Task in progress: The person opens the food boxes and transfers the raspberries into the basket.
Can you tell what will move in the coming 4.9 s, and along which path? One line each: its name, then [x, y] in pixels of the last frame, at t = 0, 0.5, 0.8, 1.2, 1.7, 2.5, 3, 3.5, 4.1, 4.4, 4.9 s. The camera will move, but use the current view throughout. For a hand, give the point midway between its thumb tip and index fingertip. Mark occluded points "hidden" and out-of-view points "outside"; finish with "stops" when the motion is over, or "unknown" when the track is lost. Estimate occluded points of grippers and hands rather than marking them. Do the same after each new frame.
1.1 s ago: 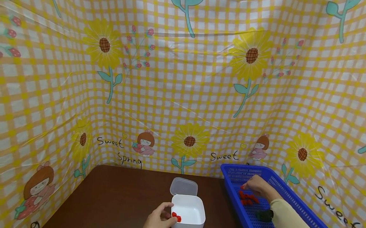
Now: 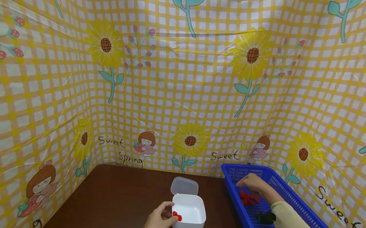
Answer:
right hand: [246, 185] [236, 178] [227, 178] [214, 184] [202, 198] [195, 218] [197, 219] [194, 218] [193, 214] [192, 212] [193, 210]

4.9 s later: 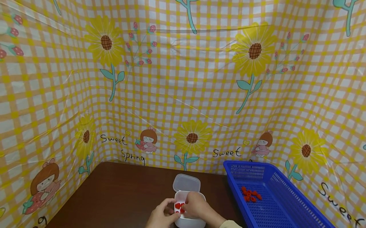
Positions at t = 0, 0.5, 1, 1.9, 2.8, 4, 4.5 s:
red raspberry: [182, 206] [182, 207] [183, 208] [183, 209] [185, 197] [222, 173] [236, 172]
right hand: [195, 207] [192, 207] [193, 206] [195, 207] [195, 197] [231, 172] [245, 171]

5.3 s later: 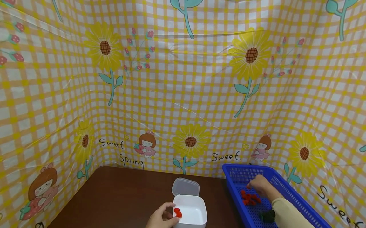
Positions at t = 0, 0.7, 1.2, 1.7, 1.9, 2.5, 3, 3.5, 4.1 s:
right hand: [259, 184] [254, 183] [239, 173] [223, 173] [217, 177] [201, 191] [192, 204] [192, 209] [189, 211]

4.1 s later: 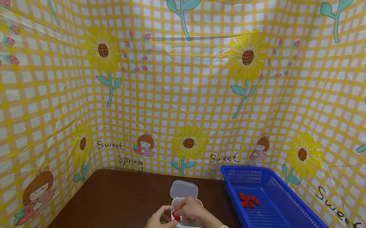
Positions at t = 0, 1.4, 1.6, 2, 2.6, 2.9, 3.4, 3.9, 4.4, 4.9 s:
red raspberry: [174, 214] [175, 213] [175, 211] [176, 208] [186, 194] [194, 187] [210, 179] [223, 175] [233, 176] [244, 181]
right hand: [185, 212] [186, 213] [187, 212] [186, 208] [195, 193] [204, 186] [220, 178] [232, 173] [243, 175] [252, 182]

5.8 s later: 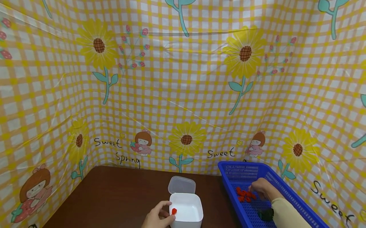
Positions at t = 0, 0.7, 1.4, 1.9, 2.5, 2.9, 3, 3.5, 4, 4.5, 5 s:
right hand: [259, 188] [245, 181] [225, 176] [214, 180] [203, 187] [198, 194] [196, 195] [191, 204] [188, 213] [186, 216] [185, 216]

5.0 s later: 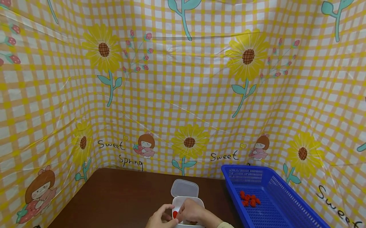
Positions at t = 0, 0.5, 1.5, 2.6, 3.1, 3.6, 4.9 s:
red raspberry: hidden hidden [179, 212] [187, 200] [192, 191] [208, 182] [243, 182]
right hand: [188, 220] [188, 220] [190, 211] [197, 199] [203, 190] [217, 182] [258, 180]

